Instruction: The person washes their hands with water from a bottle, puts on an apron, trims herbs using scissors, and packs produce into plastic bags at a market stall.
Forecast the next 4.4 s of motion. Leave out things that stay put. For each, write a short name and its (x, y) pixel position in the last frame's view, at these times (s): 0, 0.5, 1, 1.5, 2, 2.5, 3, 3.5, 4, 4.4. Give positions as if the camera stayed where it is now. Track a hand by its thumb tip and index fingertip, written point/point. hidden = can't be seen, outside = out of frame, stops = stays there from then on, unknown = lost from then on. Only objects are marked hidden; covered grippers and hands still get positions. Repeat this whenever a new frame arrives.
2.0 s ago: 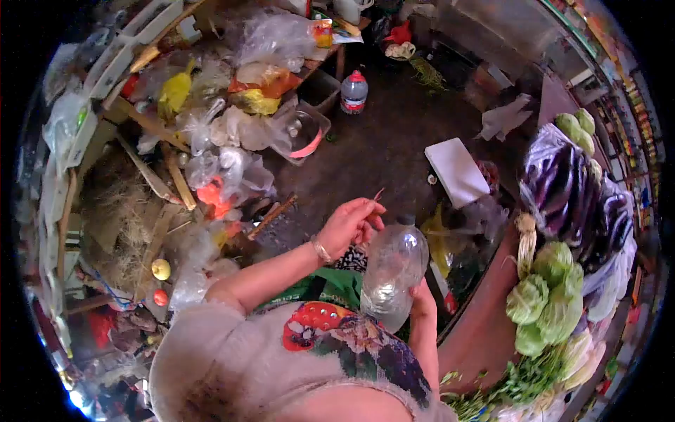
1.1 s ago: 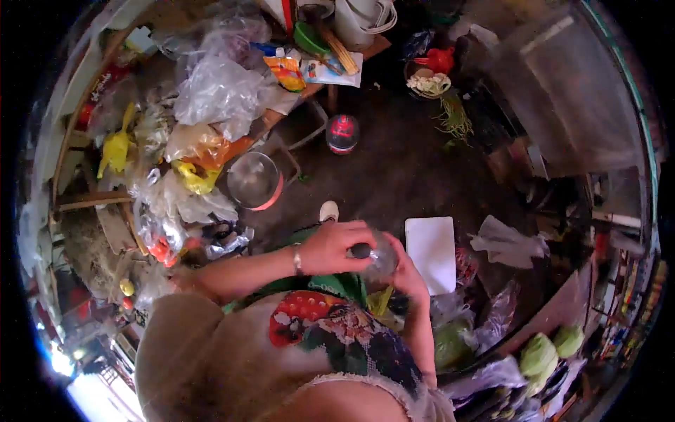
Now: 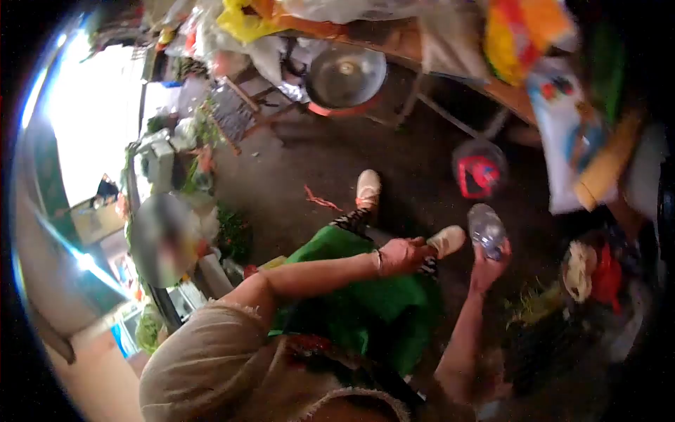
clear plastic bottle with dark cap: (486, 230) (494, 230) (504, 240) stops
left hand: (416, 265)/(435, 251) (418, 243)/(429, 231) (413, 218)/(422, 206) (393, 191)/(400, 179) (373, 159)/(380, 150) (379, 79)/(407, 78) (416, 118)/(435, 124) (416, 138)/(423, 129) (396, 159)/(389, 143) (374, 148)/(379, 136)
right hand: (480, 243)/(501, 237) (484, 229)/(507, 233) (415, 125)/(424, 111) (467, 90)/(465, 93) (473, 84)/(469, 86) (401, 83)/(386, 80) (434, 108)/(430, 114) (412, 127)/(412, 128) (425, 79)/(422, 82) (483, 94)/(480, 100)

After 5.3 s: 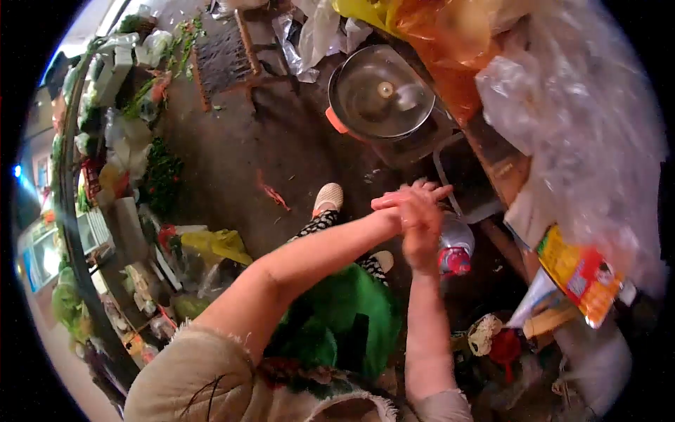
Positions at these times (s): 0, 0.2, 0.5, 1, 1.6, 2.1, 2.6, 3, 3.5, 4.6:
left hand: (440, 203)/(442, 188) (435, 239)/(459, 224) (445, 397)/(467, 377) (410, 382)/(421, 365) (197, 327)/(224, 312) (137, 252)/(144, 245) (108, 217)/(115, 208) (88, 182)/(96, 173) (120, 168)/(129, 162) (90, 42)/(92, 44)
right hand: (400, 206)/(388, 206) (429, 230)/(419, 213) (458, 248)/(444, 227) (368, 271)/(377, 245) (200, 264)/(211, 244) (131, 202)/(148, 194) (169, 131)/(179, 131) (103, 125)/(120, 114) (89, 121)/(102, 103) (109, 7)/(112, 10)

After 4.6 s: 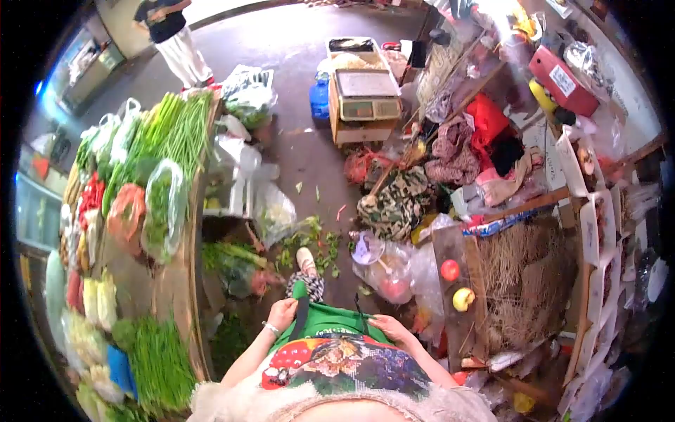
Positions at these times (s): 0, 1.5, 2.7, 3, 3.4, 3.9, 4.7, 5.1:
broccoli head: hidden (145, 173) (145, 173) (145, 173) (145, 173) (142, 176) (94, 205) (103, 242)
left hand: (296, 303)/(296, 305) (295, 159)/(290, 160) (173, 169)/(169, 165) (153, 219)/(146, 218) (157, 256)/(149, 260) (145, 289)/(135, 295) (141, 293)/(132, 298) (141, 294)/(132, 300)
right hand: (368, 320)/(365, 322) (363, 84)/(360, 86) (307, 106)/(305, 108) (274, 107)/(273, 110) (206, 116)/(202, 119) (144, 178)/(131, 162) (88, 201)/(88, 199) (104, 227)/(94, 228)

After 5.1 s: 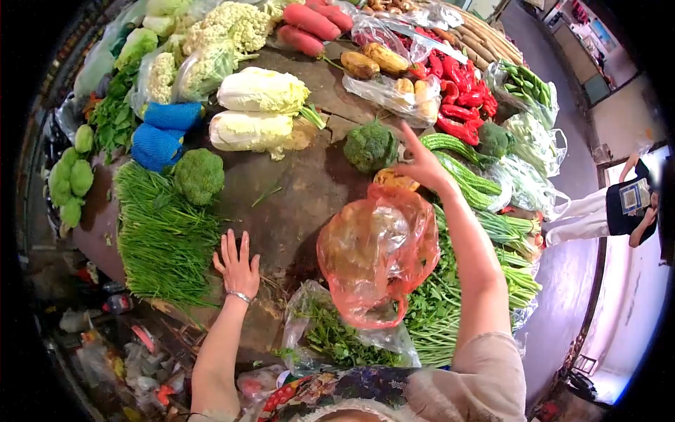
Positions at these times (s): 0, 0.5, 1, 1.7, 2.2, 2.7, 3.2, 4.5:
dark green broccoli head: (493, 139) (493, 139) (493, 139) (495, 141) (499, 115) (386, 108) (403, 123) (403, 123)
yellow potato: (395, 179) (392, 188) (409, 77) (390, 75) (390, 75) (390, 75) (390, 75) hidden
right hand: (393, 169)/(402, 130) (407, 199)/(399, 172) (426, 100)/(437, 66) (493, 149)/(511, 139) (508, 132)/(520, 126) (402, 129)/(412, 116) (420, 145)/(435, 136) (439, 231)/(429, 232)

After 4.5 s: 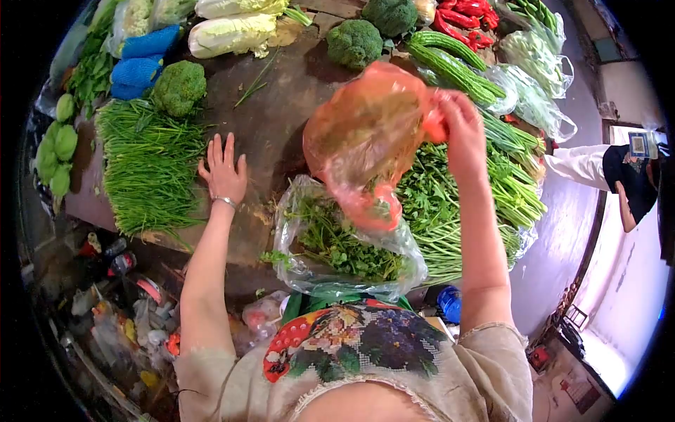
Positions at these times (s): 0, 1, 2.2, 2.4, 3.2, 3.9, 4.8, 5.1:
orange plastic bag of greens: (369, 137) (374, 155) (329, 117) (337, 116) stops
kitchen knife with black handle: hidden hidden (366, 189) (366, 189) (379, 198) (369, 207) (381, 268) (382, 251)
scissors with red and yellow handles: hidden hidden hidden hidden (366, 221) (366, 231) (365, 279) (360, 268)
left hand: (239, 157)/(230, 134) (240, 157)/(230, 136) (236, 158)/(231, 134) (237, 157)/(231, 135) (241, 155)/(235, 135) (241, 155)/(235, 135) (238, 160)/(229, 135) (236, 244)/(231, 215)
right hand: (440, 100)/(429, 102) (361, 216)/(343, 172) (392, 124)/(380, 109) (422, 159)/(419, 143) (383, 229)/(389, 220) (372, 248)/(384, 238) (371, 296)/(381, 291) (370, 273)/(381, 268)

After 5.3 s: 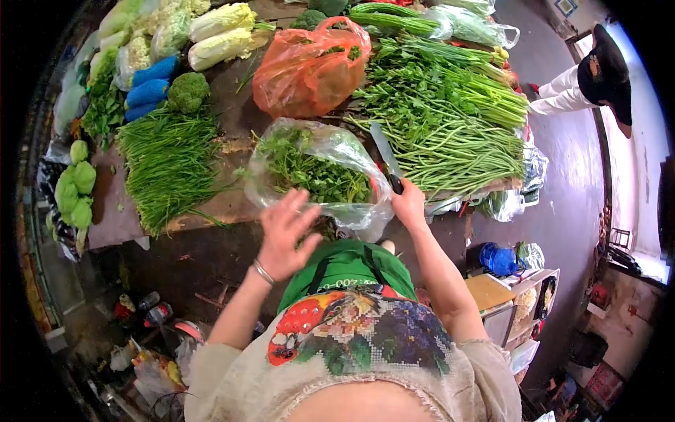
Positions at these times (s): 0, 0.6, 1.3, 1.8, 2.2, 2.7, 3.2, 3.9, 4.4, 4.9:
kitchen knife with black handle: (386, 156) (443, 237) (524, 309) outside outside outside outside outside outside outside
scissors with red and yellow handles: (377, 186) (439, 258) (426, 264) (438, 294) (436, 347) (417, 394) (409, 405) (397, 416) outside (352, 421)
left hand: (314, 236)/(316, 204) (449, 265)/(452, 249) (430, 276)/(436, 255) (435, 301)/(447, 291) (432, 350)/(445, 343) (411, 395)/(420, 392) (401, 405)/(409, 402) (392, 417)/(398, 412) outside outside/(371, 421)
right hand: (387, 189)/(397, 185) (440, 283)/(442, 273) (495, 330)/(501, 324) outside outside outside outside outside outside outside

